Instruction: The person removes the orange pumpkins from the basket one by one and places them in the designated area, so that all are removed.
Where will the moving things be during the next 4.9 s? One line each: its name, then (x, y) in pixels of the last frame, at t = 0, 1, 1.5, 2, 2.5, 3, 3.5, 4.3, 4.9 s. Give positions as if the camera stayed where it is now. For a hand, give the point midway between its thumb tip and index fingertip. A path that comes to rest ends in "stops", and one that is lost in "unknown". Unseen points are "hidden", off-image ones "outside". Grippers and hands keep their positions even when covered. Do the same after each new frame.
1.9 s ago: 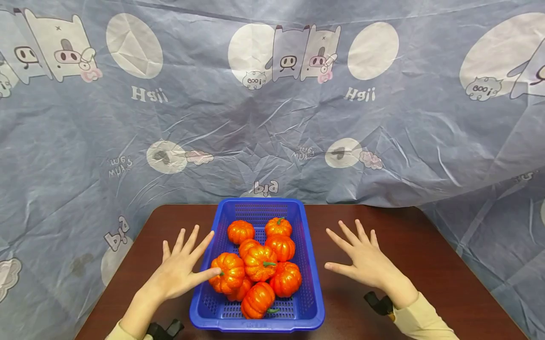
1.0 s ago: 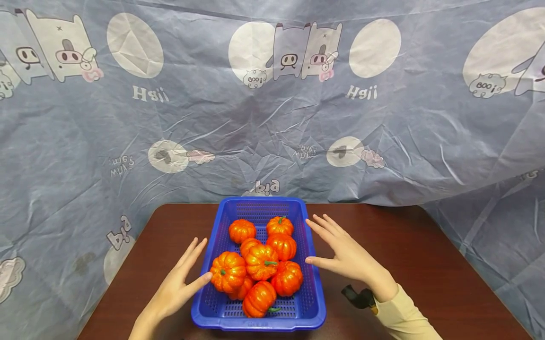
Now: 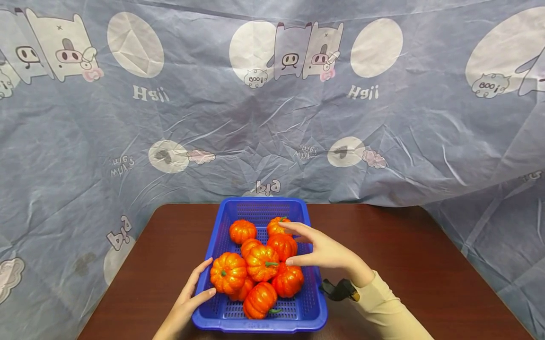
small orange pumpkin: (262, 263) (262, 263) (262, 262) (263, 258) (274, 231) (301, 208) (321, 203) (329, 214) (326, 224)
right hand: (289, 243) (270, 259) (273, 260) (274, 253) (289, 228) (318, 207) (339, 204) (343, 215) (341, 225)

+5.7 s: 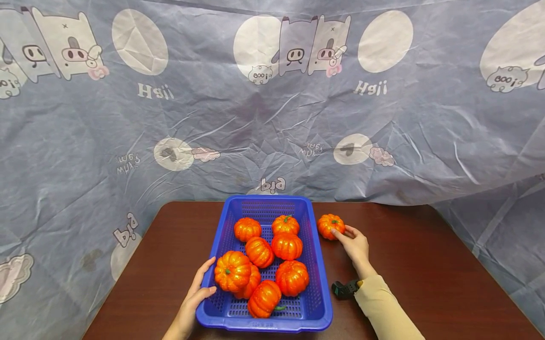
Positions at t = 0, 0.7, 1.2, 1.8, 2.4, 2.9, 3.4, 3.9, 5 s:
small orange pumpkin: (232, 271) (232, 271) (232, 271) (232, 271) (232, 271) (232, 271) (232, 271) (232, 271) (245, 242)
right hand: (346, 228) (348, 216) (340, 203) (312, 199) (279, 212) (258, 232) (249, 247) (242, 260) (259, 235)

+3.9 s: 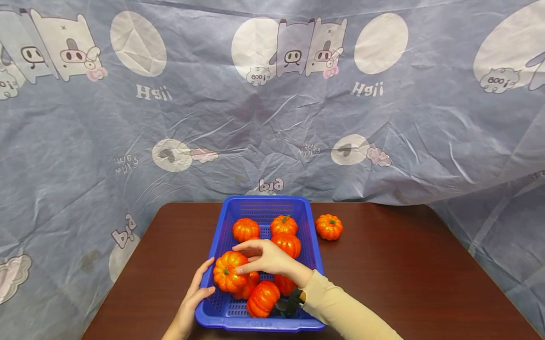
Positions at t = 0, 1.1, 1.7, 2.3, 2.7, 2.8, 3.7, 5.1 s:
small orange pumpkin: (231, 271) (243, 241) (276, 213) (316, 201) (343, 202) (347, 203) (359, 221) (357, 226)
right hand: (241, 260) (258, 235) (292, 211) (334, 201) (361, 206) (365, 207) (375, 222) (383, 218)

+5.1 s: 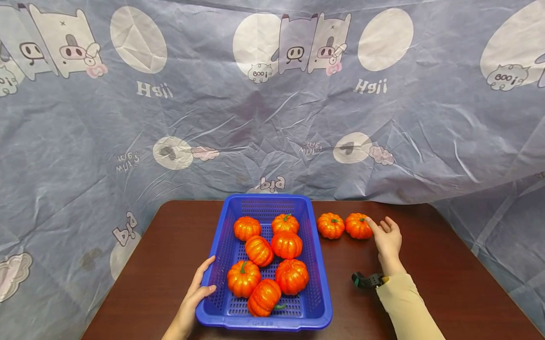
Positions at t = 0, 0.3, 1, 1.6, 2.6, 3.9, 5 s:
small orange pumpkin: (244, 279) (244, 279) (244, 279) (244, 279) (244, 279) (243, 276) (285, 224)
right hand: (386, 218) (379, 205) (341, 190) (293, 205) (252, 245) (249, 259) (300, 208)

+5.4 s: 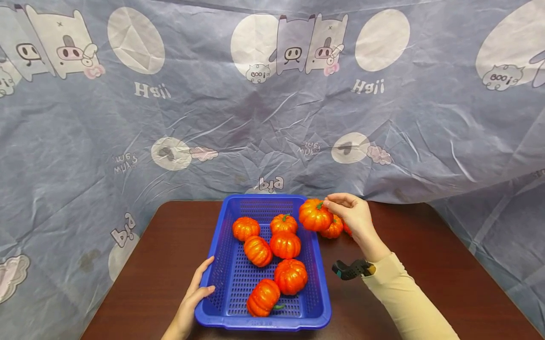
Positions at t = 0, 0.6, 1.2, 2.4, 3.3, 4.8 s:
small orange pumpkin: (315, 215) (357, 210) (382, 213) (386, 227) stops
right hand: (333, 201) (374, 197) (403, 203) (404, 217) (398, 204) (298, 209)

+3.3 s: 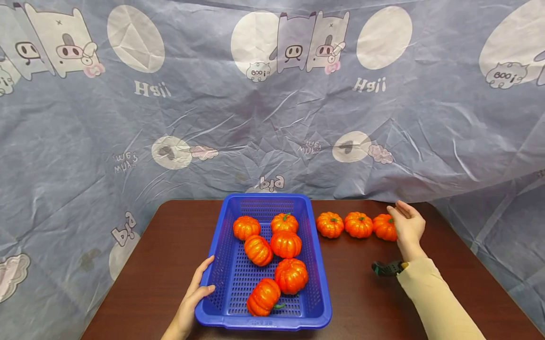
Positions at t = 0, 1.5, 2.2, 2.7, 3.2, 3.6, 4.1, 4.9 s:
small orange pumpkin: (286, 244) (286, 244) (286, 244) (284, 244) (279, 246) (278, 243) (287, 224) (331, 219)
right hand: (400, 204) (299, 209) (281, 226) (283, 234) (283, 240) (282, 236) (295, 216) (340, 214)

